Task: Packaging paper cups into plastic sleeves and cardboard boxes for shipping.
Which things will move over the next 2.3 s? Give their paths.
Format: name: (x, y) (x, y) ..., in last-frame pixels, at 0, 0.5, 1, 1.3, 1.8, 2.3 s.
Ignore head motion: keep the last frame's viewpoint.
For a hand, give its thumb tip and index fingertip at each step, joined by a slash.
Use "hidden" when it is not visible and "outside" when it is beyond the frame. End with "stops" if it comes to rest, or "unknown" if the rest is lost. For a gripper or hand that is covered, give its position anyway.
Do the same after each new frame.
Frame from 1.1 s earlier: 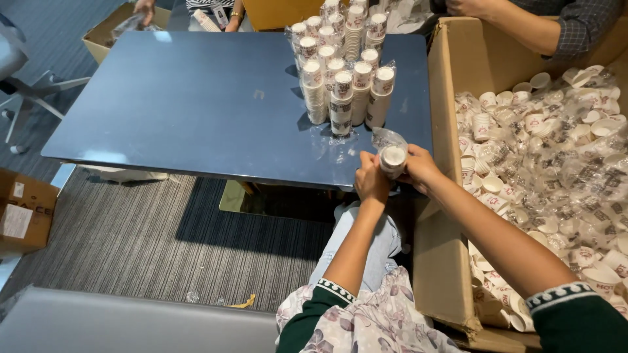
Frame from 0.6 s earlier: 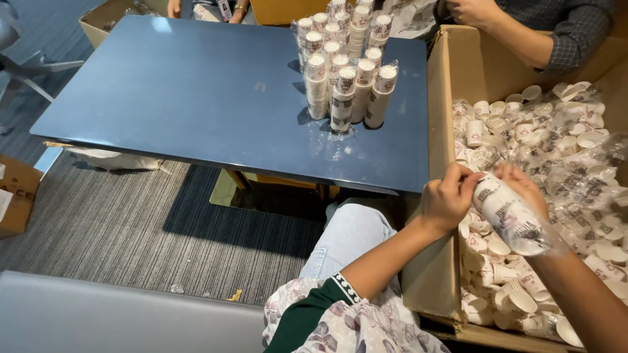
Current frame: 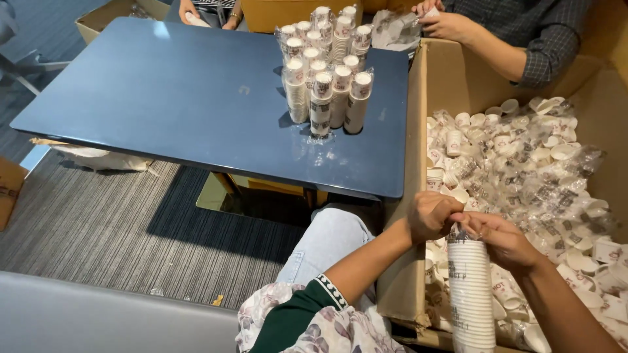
stack of paper cups in a clear plastic sleeve: (470, 292) (497, 269) (472, 267) (456, 247) (458, 255) (481, 262)
left hand: (467, 211)/(459, 205) (473, 197)/(450, 172) (509, 271)/(487, 217) (490, 238)/(458, 204) (487, 231)/(455, 204) (462, 207)/(454, 199)
right hand: (479, 221)/(455, 215) (529, 188)/(509, 202) (602, 179)/(587, 192) (504, 204)/(505, 204) (484, 214)/(482, 208) (497, 200)/(481, 210)

